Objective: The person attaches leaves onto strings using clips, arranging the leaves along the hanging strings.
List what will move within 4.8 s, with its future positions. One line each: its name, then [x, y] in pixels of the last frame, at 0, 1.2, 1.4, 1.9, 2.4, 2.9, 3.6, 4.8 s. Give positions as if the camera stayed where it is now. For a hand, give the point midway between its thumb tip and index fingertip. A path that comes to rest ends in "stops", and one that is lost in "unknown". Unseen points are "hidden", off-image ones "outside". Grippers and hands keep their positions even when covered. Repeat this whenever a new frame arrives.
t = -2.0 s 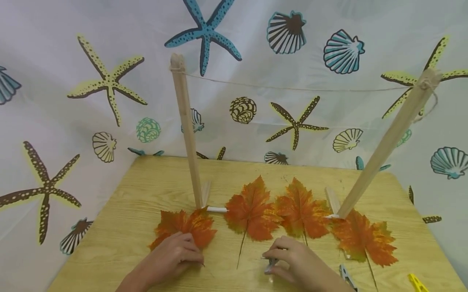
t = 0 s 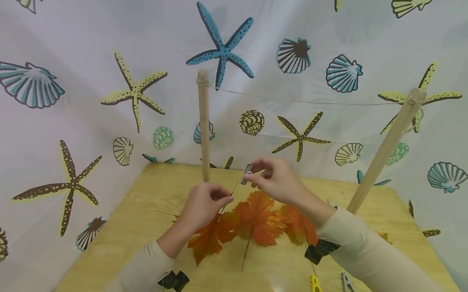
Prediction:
orange maple leaf: [212, 232] [218, 196] [217, 189] [216, 174] [212, 164] [213, 156] [212, 156] [207, 157]
grey clothespin: [247, 174] [236, 140] [236, 132] [230, 116] [230, 100] [224, 90] [225, 82] [224, 85]
left hand: [221, 193] [216, 158] [215, 155] [214, 141] [212, 128] [211, 119] [212, 110] [213, 115]
right hand: [232, 171] [225, 139] [224, 134] [218, 119] [217, 101] [212, 93] [211, 83] [211, 85]

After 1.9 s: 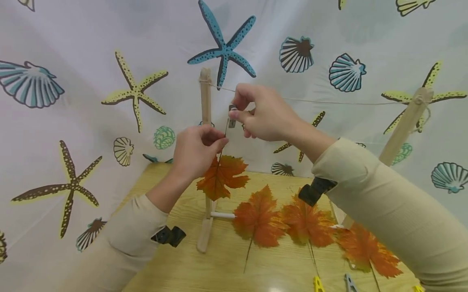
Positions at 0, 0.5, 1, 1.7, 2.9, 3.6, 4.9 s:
orange maple leaf: [219, 174] [214, 164] [216, 156] [215, 156] [212, 157] [217, 156] [214, 150]
grey clothespin: [233, 116] [233, 99] [227, 89] [228, 81] [227, 84] [221, 86] [221, 86]
left hand: [216, 141] [214, 128] [214, 119] [215, 109] [215, 115] [209, 120] [215, 144]
right hand: [220, 118] [219, 100] [215, 92] [214, 82] [213, 84] [223, 97] [238, 125]

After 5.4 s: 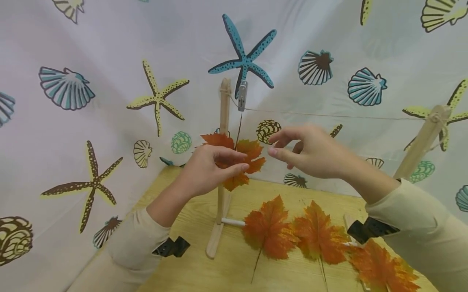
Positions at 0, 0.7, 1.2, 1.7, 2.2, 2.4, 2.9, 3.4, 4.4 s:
left hand: [234, 162] [237, 174] [236, 183] [240, 191] [239, 201] [240, 209] [240, 217] [243, 226] [242, 240]
right hand: [254, 149] [258, 163] [263, 176] [267, 187] [267, 200] [268, 206] [270, 219] [275, 229] [282, 248]

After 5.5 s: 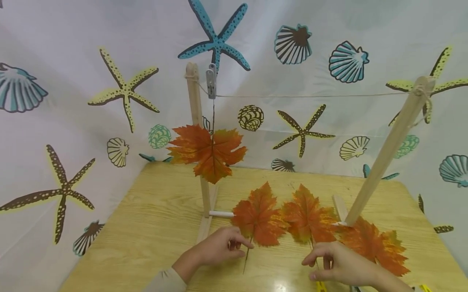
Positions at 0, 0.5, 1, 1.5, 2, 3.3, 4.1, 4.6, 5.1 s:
orange maple leaf: [258, 217] [258, 217] [258, 217] [258, 217] [258, 217] [256, 218] [246, 216] [243, 217] [243, 219]
yellow clothespin: [321, 286] [321, 286] [321, 286] [321, 290] hidden hidden hidden [312, 279] [312, 271]
left hand: [236, 240] [233, 241] [237, 242] [235, 243] [236, 245] [241, 245] [244, 243] [247, 239] [249, 239]
right hand: [287, 256] [292, 265] [295, 269] [293, 282] [296, 285] [298, 284] [292, 279] [290, 267] [290, 261]

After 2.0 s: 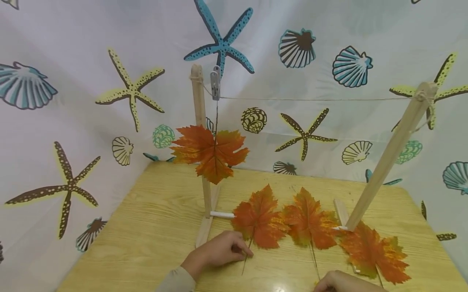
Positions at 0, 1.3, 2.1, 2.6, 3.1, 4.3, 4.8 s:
orange maple leaf: [259, 218] [257, 219] [248, 218] [244, 218] [245, 221] [242, 220] [243, 224]
yellow clothespin: hidden hidden hidden [313, 282] [313, 274] [303, 248] [300, 236]
left hand: [236, 246] [242, 246] [245, 244] [248, 240] [250, 240] [255, 226] [261, 221]
right hand: [296, 288] [298, 287] [292, 281] [291, 269] [291, 264] [282, 239] [281, 227]

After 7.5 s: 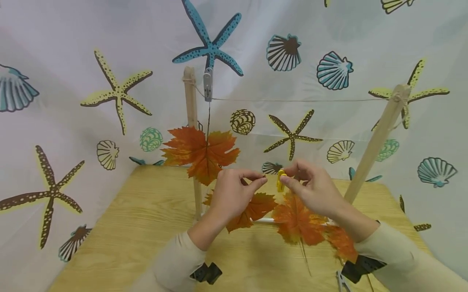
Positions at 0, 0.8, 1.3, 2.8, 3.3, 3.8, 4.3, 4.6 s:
orange maple leaf: [244, 208] [244, 185] [243, 174] [236, 157] [235, 159] [231, 155] stops
yellow clothespin: [281, 180] [274, 146] [266, 131] [247, 91] [244, 96] [246, 95] [245, 97] [244, 99]
left hand: [252, 175] [252, 154] [247, 143] [235, 118] stops
right hand: [265, 175] [260, 143] [252, 128] [234, 92] [230, 96] [232, 95] [230, 97] [228, 100]

